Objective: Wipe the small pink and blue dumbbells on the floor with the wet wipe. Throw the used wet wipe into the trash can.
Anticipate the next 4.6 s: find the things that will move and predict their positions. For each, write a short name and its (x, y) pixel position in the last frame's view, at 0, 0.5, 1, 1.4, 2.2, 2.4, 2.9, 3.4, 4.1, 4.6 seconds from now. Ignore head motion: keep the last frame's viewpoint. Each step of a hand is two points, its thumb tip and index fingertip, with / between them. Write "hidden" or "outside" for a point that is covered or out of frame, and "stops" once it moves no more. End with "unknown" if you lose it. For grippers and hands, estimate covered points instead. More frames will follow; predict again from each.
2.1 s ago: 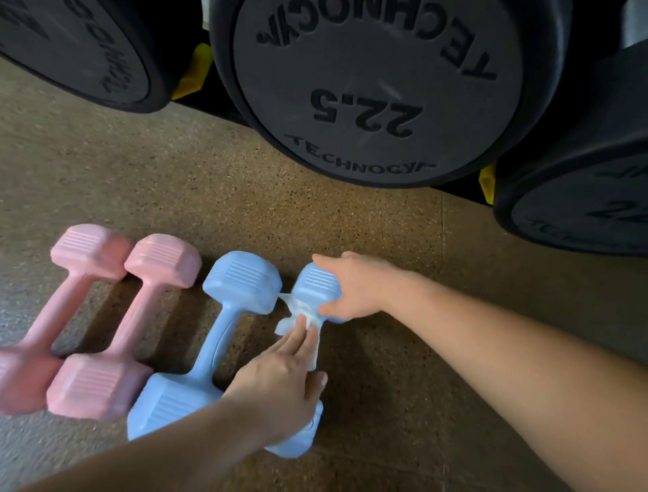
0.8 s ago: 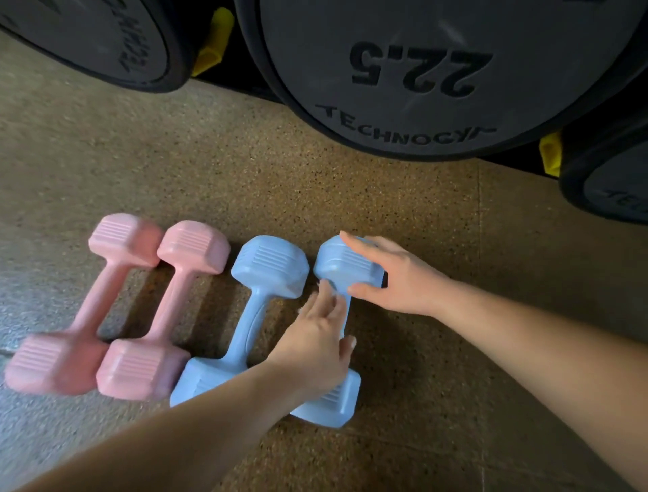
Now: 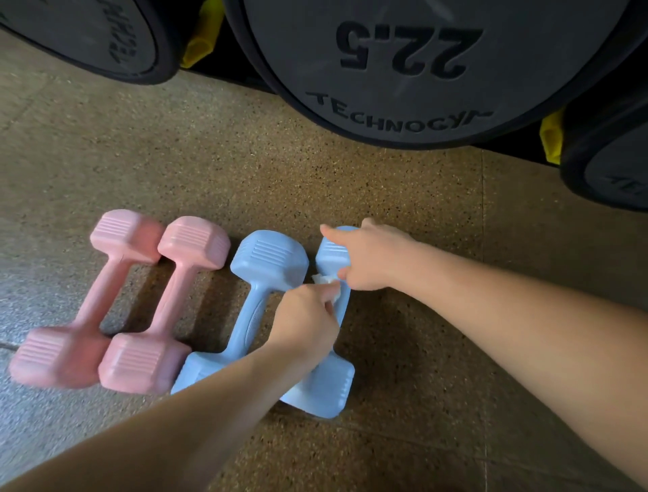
crumpled white wet wipe: (327, 283) (338, 283) (342, 296) (340, 328) hidden hidden hidden hidden hidden hidden
left hand: (323, 303)/(336, 311) (339, 303)/(357, 287) (335, 328)/(365, 304) (315, 308)/(343, 310) unknown
right hand: (340, 268)/(321, 220) (349, 262)/(345, 228) (348, 262)/(340, 232) (328, 253)/(326, 225) unknown

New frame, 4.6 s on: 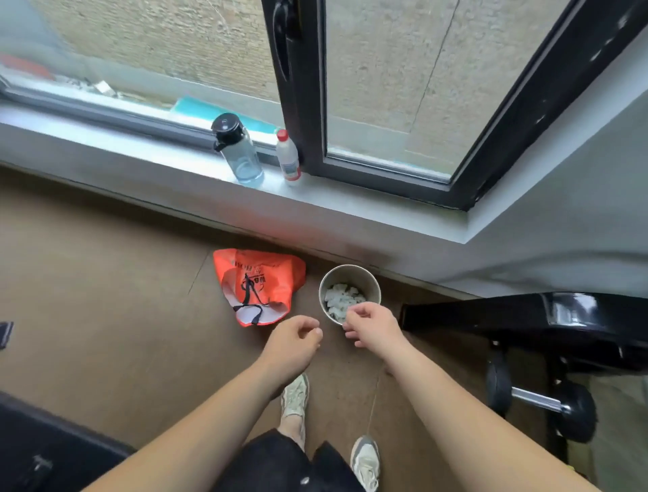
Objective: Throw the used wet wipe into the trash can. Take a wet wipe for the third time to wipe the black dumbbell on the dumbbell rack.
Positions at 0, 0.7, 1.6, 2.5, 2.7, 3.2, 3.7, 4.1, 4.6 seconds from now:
left hand: (318, 335)/(321, 331) outside outside outside outside outside outside outside outside
right hand: (351, 314)/(346, 318) outside outside outside outside outside outside outside outside

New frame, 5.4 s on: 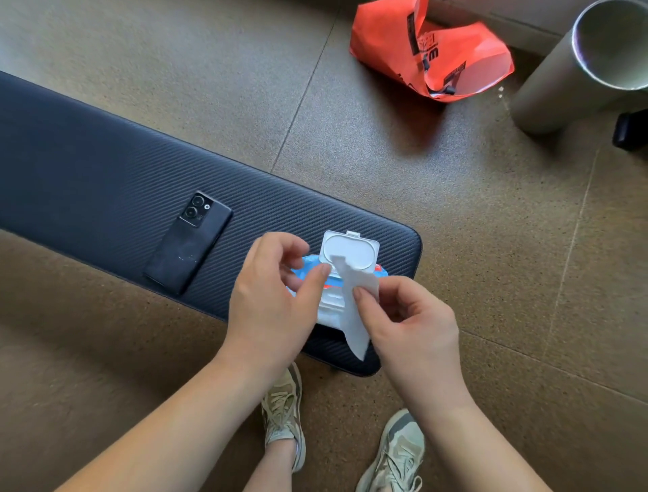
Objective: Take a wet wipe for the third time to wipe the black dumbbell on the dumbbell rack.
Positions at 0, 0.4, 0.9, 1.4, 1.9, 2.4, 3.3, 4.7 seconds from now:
white wet wipe sheet: (356, 304) (362, 298) (367, 292) (366, 298) (364, 283) (367, 276) (382, 278) (369, 277)
left hand: (321, 268)/(309, 255) (363, 288)/(368, 283) (358, 286)/(371, 291) (359, 292)/(367, 289) (361, 291)/(372, 293) (364, 291)/(370, 291) (372, 305)/(380, 309) (383, 300)/(381, 300)
right hand: (358, 294)/(359, 299) (371, 294)/(358, 287) (370, 295)/(368, 275) (375, 293)/(370, 287) (376, 294)/(374, 293) (378, 296)/(377, 302) (380, 309)/(384, 315) (389, 305)/(389, 300)

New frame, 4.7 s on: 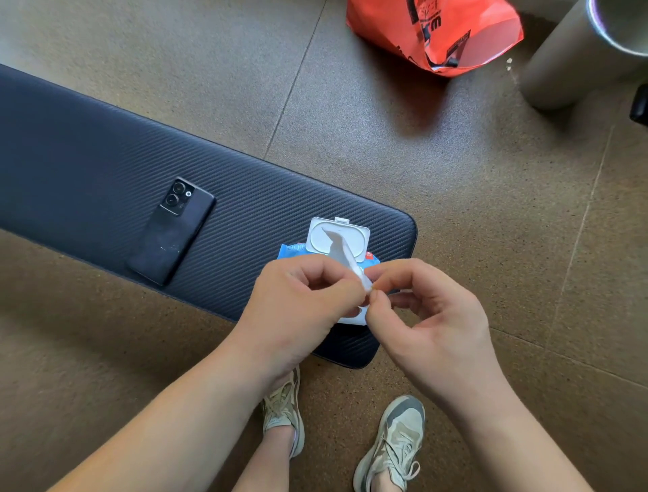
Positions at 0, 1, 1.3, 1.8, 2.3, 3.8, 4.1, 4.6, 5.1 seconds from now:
white wet wipe sheet: (352, 269) (356, 267) (360, 270) (354, 277) (359, 288) (380, 306) (354, 290) (320, 282) outside
left hand: (367, 294)/(365, 293) (360, 275)/(356, 272) (351, 283)/(364, 279) (356, 295)/(365, 278) (330, 262)/(346, 260) (298, 274)/(314, 276) (259, 266)/(276, 263) (268, 258)/(287, 265) unknown
right hand: (375, 298)/(372, 294) (357, 313)/(358, 317) (363, 291)/(370, 285) (359, 289)/(365, 289) (392, 289)/(378, 282) (458, 316)/(457, 325) (449, 301)/(442, 300) (372, 290)/(374, 283) unknown

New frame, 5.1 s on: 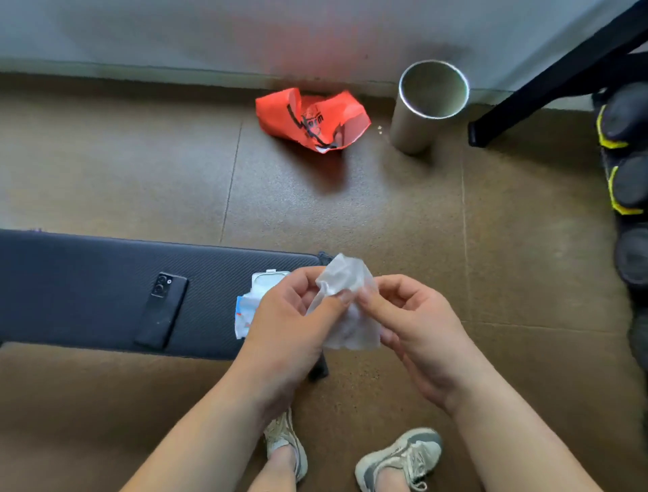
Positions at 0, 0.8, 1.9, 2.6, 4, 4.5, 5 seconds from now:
white wet wipe sheet: (346, 302) outside hidden outside outside outside outside

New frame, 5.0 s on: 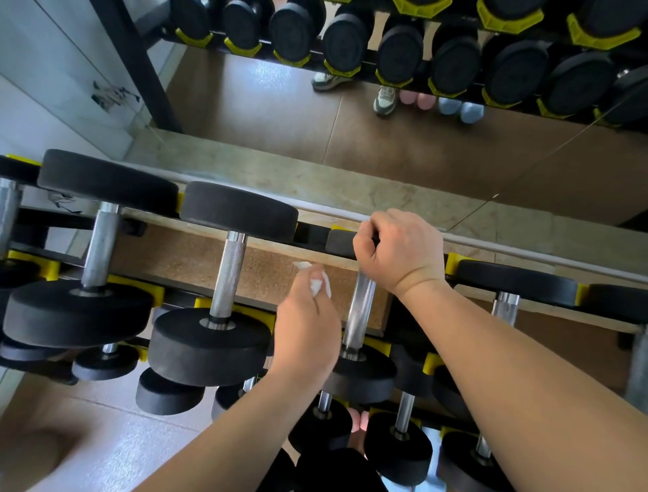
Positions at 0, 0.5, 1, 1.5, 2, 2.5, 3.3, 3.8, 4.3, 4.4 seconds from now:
white wet wipe sheet: (316, 280) (367, 294) (371, 293) (363, 300) (356, 304) (320, 259) (368, 297) (362, 316) (347, 299) (361, 308)
left hand: (315, 285)/(332, 266) (393, 319)/(354, 262) (360, 277)/(355, 281) (356, 268)/(371, 282) (357, 297)/(353, 309) (316, 277)/(314, 254) (359, 313)/(362, 272) (343, 337)/(350, 298) (358, 309)/(357, 302) (373, 309)/(370, 322)

